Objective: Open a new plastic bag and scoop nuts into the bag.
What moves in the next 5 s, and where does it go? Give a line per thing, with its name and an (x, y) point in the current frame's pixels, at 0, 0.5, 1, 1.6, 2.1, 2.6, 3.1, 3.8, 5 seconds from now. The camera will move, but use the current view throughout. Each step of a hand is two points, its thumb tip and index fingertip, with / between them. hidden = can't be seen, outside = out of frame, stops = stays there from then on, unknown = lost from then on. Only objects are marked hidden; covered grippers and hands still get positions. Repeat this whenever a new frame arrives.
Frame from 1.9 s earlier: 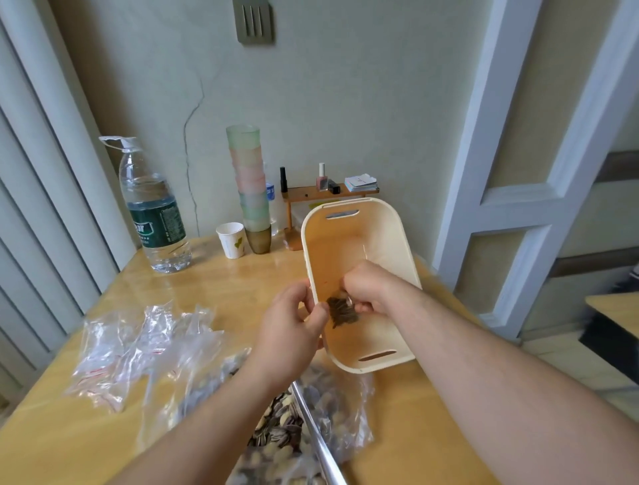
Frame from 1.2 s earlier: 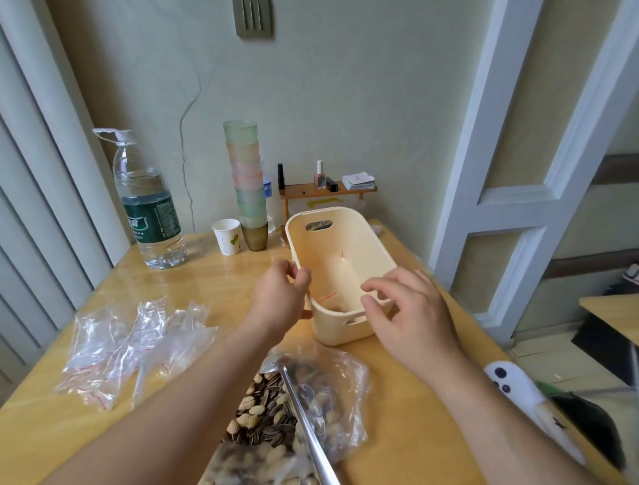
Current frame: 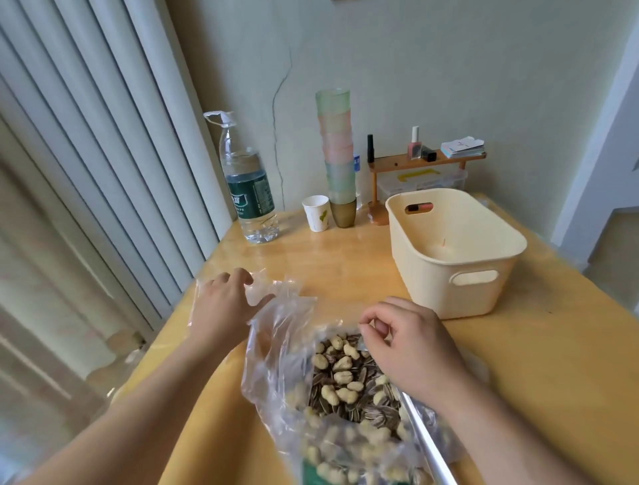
small clear zip bag with red strip: (240, 291) (311, 230) (335, 307) (365, 306) (371, 320) (358, 312) (362, 311) (354, 329) (356, 335)
left hand: (269, 297)/(250, 286) (294, 221)/(297, 233) (341, 296)/(332, 320) (363, 327)/(360, 330) (346, 322)/(348, 312) (333, 314)/(331, 281) (330, 313)/(335, 287) (383, 365)/(360, 297) (367, 351)/(349, 309)
right hand: (367, 327)/(364, 331) (362, 321)/(360, 313) (357, 324)/(355, 319) (357, 322)/(357, 329) (380, 321)/(389, 333) (385, 311)/(404, 308) (387, 307)/(380, 301) (364, 324)/(348, 322) (373, 316)/(372, 312)

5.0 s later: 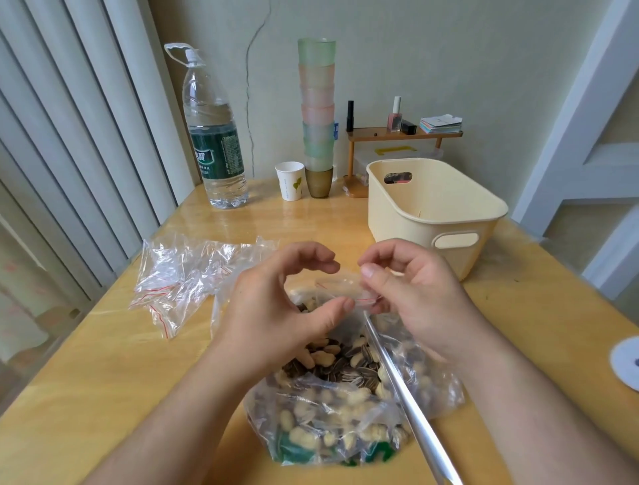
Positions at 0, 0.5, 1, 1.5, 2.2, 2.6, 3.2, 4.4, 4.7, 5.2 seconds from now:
small clear zip bag with red strip: (339, 290) (341, 280) (334, 291) (335, 292) (331, 294) (320, 288) (290, 296) (281, 282) (276, 280) (312, 302)
long metal spoon: (401, 388) (401, 388) (401, 388) (401, 388) (401, 388) (401, 388) (390, 364) (347, 284) (378, 258) (394, 241)
left hand: (350, 307)/(333, 262) (372, 322)/(322, 264) (367, 320)/(336, 258) (366, 314)/(340, 256) (361, 311)/(341, 262) (351, 301)/(332, 253) (319, 307)/(313, 272) (313, 279)/(296, 256) (305, 279)/(288, 247) (343, 313)/(329, 268)
right hand: (358, 270)/(358, 264) (352, 283)/(369, 273) (352, 290)/(346, 283) (348, 291)/(334, 289) (348, 291)/(338, 285) (375, 263)/(365, 255) (366, 309)/(342, 311) (333, 294)/(340, 313) (351, 280)/(350, 304) (374, 268)/(377, 292)

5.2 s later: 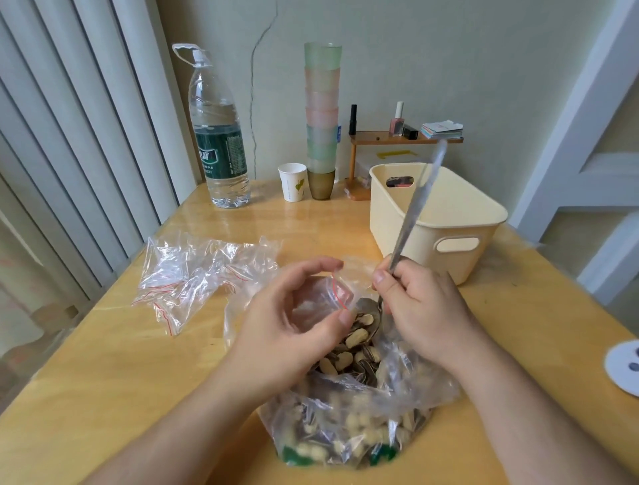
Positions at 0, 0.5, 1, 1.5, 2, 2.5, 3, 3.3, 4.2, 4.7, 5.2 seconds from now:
small clear zip bag with red strip: (318, 301) (292, 289) (285, 287) (312, 300) (324, 304) (326, 300) (324, 301) (324, 300) (315, 289) (292, 277) (293, 280)
long metal spoon: (401, 243) (363, 261) (408, 244) (463, 215) (445, 212) (428, 213) (429, 216) (429, 224) (416, 309) (452, 227) (380, 236)
left hand: (350, 313)/(336, 268) (323, 287)/(304, 261) (313, 293)/(294, 245) (337, 315)/(328, 269) (357, 323)/(344, 278) (357, 315)/(337, 269) (352, 313)/(335, 267) (350, 311)/(333, 265) (338, 292)/(317, 254) (305, 271)/(288, 239) (317, 274)/(297, 246)
right hand: (378, 270)/(381, 292) (338, 293)/(342, 312) (376, 266)/(371, 288) (428, 230)/(408, 246) (402, 238)/(397, 248) (388, 247)/(386, 262) (385, 247)/(384, 265) (384, 249)/(382, 263) (365, 266)/(365, 267) (398, 240)/(386, 257) (363, 270)/(393, 301)

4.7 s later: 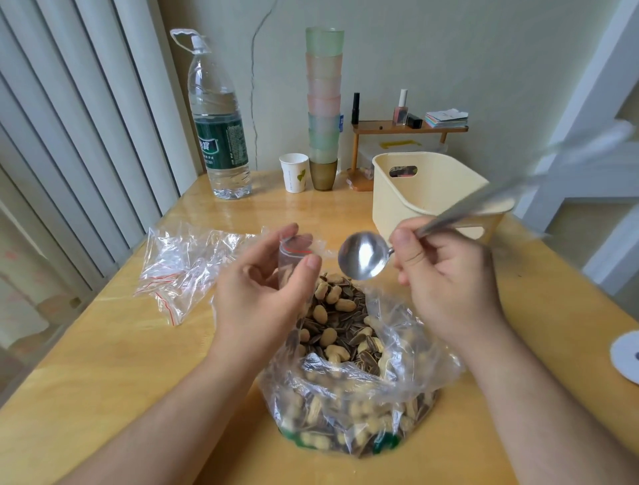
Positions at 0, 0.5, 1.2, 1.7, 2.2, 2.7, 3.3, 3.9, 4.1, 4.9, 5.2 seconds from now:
small clear zip bag with red strip: (295, 266) (296, 269) (292, 268) (310, 276) (306, 275) (304, 272) (284, 263) (280, 266) (294, 279) (309, 280) (307, 280)
long metal spoon: (459, 212) (385, 223) (417, 228) (463, 200) (416, 277) (418, 283) (394, 221) (381, 241) (383, 245) (450, 223) (444, 263)
left hand: (308, 259)/(290, 227) (320, 262)/(300, 235) (309, 266)/(301, 237) (338, 284)/(321, 241) (336, 276)/(316, 236) (330, 271)/(318, 235) (301, 253)/(284, 224) (294, 253)/(269, 212) (317, 281)/(304, 236) (346, 286)/(300, 221) (341, 282)/(297, 219)
right hand: (403, 227)/(390, 244) (366, 259)/(397, 290) (383, 247)/(377, 267) (421, 208)/(409, 222) (359, 243)/(358, 248) (361, 240)/(360, 239) (366, 250)/(373, 278) (348, 275)/(349, 294) (350, 275)/(349, 294) (390, 225)/(379, 237) (368, 236)/(362, 242)

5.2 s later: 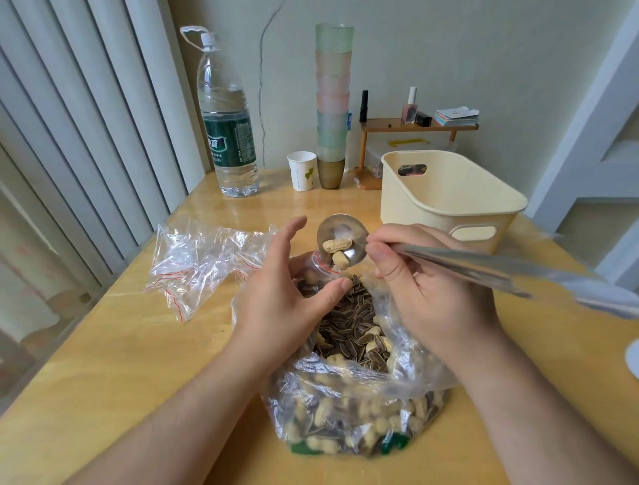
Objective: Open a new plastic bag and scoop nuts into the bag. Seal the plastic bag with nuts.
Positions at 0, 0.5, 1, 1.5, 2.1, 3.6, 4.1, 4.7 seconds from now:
small clear zip bag with red strip: (316, 279) (313, 273) (293, 268) (327, 293) (324, 295) (344, 292) (345, 286) (342, 283)
long metal spoon: (459, 263) (461, 272) (380, 367) (379, 376) stops
left hand: (350, 281)/(307, 218) (343, 276)/(302, 217) (269, 226)/(274, 196) (293, 246)/(305, 200) (308, 251)/(317, 215) (328, 260)/(346, 270) (325, 258)/(328, 263) (312, 259)/(319, 262)
right hand: (379, 235)/(372, 241) (391, 231)/(385, 232) (365, 311)/(335, 302) (340, 279)/(329, 259) (336, 295)/(325, 284) (355, 268)/(360, 262) (356, 264)/(366, 248) (363, 259)/(364, 257)

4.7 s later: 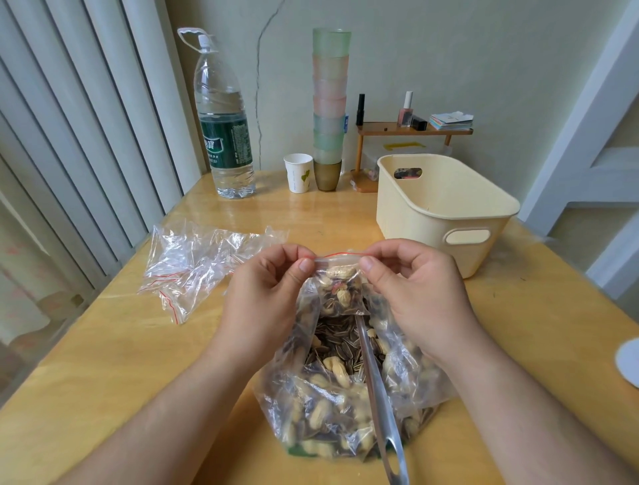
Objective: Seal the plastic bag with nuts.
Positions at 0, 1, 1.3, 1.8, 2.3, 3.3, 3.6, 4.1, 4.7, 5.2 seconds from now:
small clear zip bag with red strip: (338, 285) (344, 285) (336, 281) (341, 286) (338, 291) (340, 296) (343, 297) (341, 290) (341, 297) (352, 282)
left hand: (309, 261)/(316, 264) (325, 264)/(328, 259) (319, 257)/(326, 273) (326, 263)/(328, 269) (330, 268)/(330, 274) (338, 271)/(339, 278) (337, 276)/(337, 276) (324, 258)/(331, 272) (318, 253)/(338, 270) (345, 285)/(348, 264)
right hand: (359, 262)/(361, 259) (358, 260)/(359, 262) (353, 263)/(353, 262) (354, 264)/(352, 268) (345, 271)/(346, 269) (342, 274)/(340, 271) (344, 271)/(346, 273) (349, 272)/(363, 275) (364, 264)/(369, 270) (375, 253)/(381, 260)

